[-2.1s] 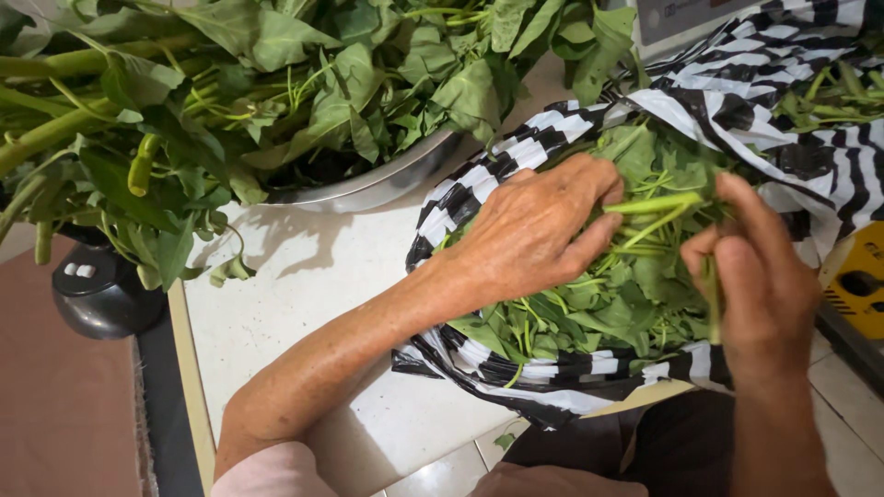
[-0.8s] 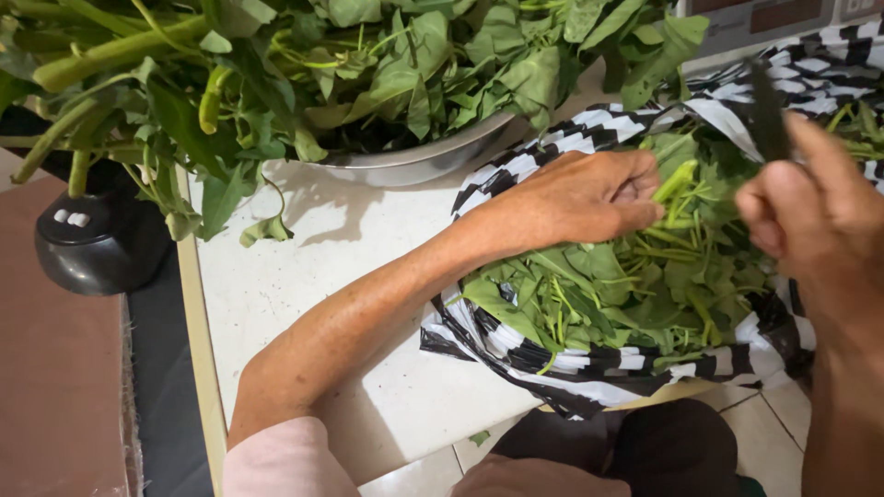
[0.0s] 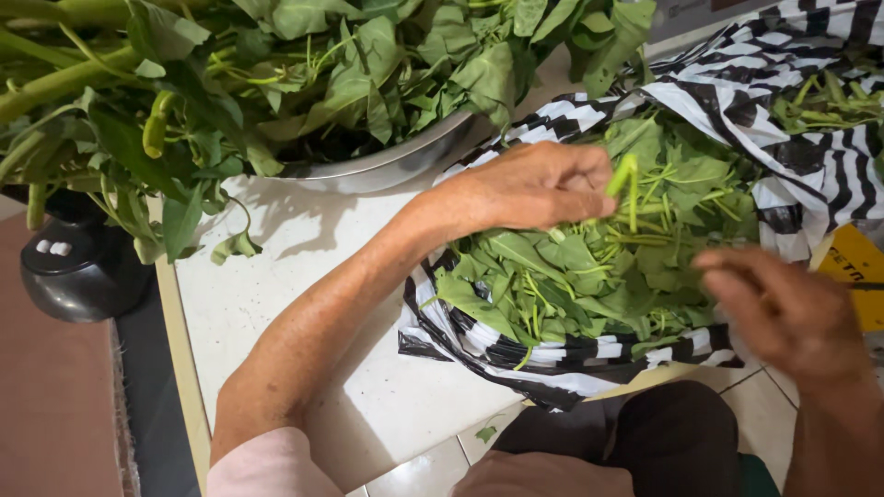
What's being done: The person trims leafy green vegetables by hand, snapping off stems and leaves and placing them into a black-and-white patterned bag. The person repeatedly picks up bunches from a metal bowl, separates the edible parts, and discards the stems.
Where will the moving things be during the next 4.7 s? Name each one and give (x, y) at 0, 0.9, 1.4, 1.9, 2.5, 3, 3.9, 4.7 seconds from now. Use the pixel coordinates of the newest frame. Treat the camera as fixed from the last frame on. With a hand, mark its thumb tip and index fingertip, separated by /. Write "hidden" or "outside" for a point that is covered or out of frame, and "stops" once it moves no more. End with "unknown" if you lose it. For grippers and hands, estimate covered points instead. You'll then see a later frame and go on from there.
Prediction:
small kitchen knife: (747, 217) (669, 244) (637, 192) (643, 192) (662, 279) (666, 343) (664, 374) (681, 367)
forked green stem: (624, 177) (670, 238) (645, 226) (638, 231) (618, 274) (616, 309) (632, 343) (651, 329)
left hand: (610, 207)/(584, 207) (655, 257)/(649, 264) (640, 240)/(634, 248) (629, 252)/(594, 256) (611, 291)/(629, 276) (606, 314)/(626, 308) (624, 352)/(636, 343) (624, 311)/(634, 318)
right hand: (704, 279)/(700, 257) (702, 283)/(724, 231) (671, 237)/(668, 196) (687, 219)/(669, 176) (703, 316)/(660, 268) (693, 371)/(654, 312) (677, 391)/(655, 343) (703, 390)/(668, 336)

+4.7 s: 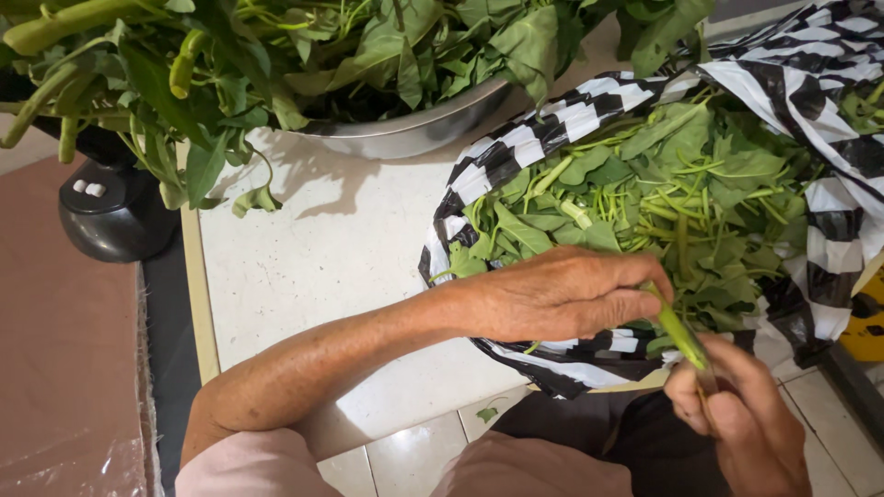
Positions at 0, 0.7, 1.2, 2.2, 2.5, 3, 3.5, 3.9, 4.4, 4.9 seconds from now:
small kitchen knife: (703, 373) (687, 343) (704, 345) (660, 292) (660, 281) (848, 359) hidden hidden hidden hidden
forked green stem: (677, 330) (684, 357) (697, 351) (681, 303) (678, 294) (550, 203) (577, 214) hidden hidden hidden
thick green stem piece: (682, 246) (682, 246) (682, 246) (682, 246) (682, 246) (682, 246) (682, 246) (682, 246) (682, 246) (721, 210)
left hand: (655, 307)/(662, 316) (663, 327)/(672, 329) (655, 329)/(657, 319) (656, 348)/(628, 349) (667, 346)/(643, 371) (546, 219)/(508, 217) (525, 205)/(536, 184) (573, 211)/(572, 195) (662, 237)/(688, 227) (678, 234)/(679, 220)
right hand: (725, 399)/(694, 339) (700, 383)/(683, 340) (723, 395)/(706, 348) (680, 326)/(712, 300) (683, 314)/(720, 284) (781, 340)/(806, 313) (540, 415)/(539, 390) (531, 415)/(526, 390) (779, 404)/(771, 390) (859, 360)/(828, 339)

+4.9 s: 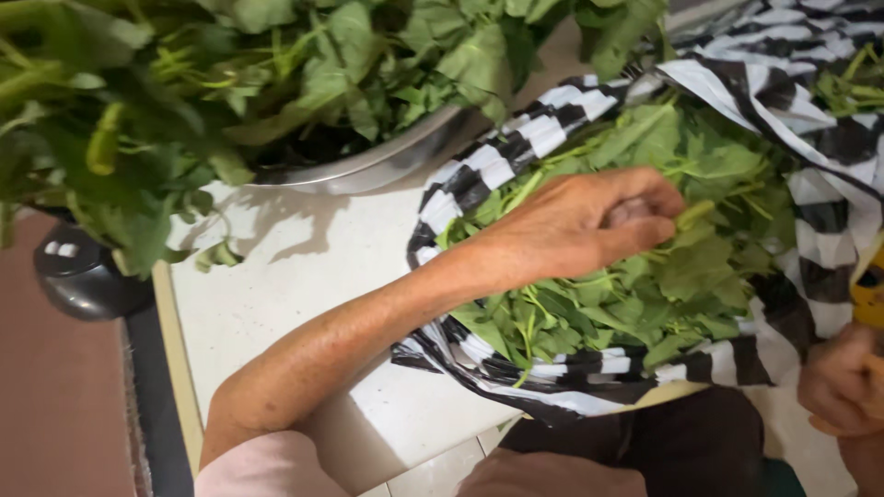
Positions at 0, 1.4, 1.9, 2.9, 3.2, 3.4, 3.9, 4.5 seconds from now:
small kitchen knife: hidden (686, 320) (693, 308) (690, 280) (694, 273) (694, 268) (692, 271) (653, 232)
thick green stem piece: (689, 217) (654, 229) (665, 242) (674, 295) (691, 315) (691, 307) (692, 327) (672, 243)
left hand: (653, 241)/(656, 225) (631, 212)/(649, 228) (641, 227)/(668, 239) (653, 229)/(655, 271) (666, 256)/(687, 281) (657, 257)/(675, 280) (663, 279)/(672, 288) (655, 307)/(640, 299)
right hand: (864, 343)/(831, 323) (692, 346)/(683, 292) (693, 333)/(694, 275) (707, 351)/(699, 293) (708, 341)/(694, 280) (707, 343)/(694, 283) (702, 346)/(695, 288) (677, 283)/(698, 253)

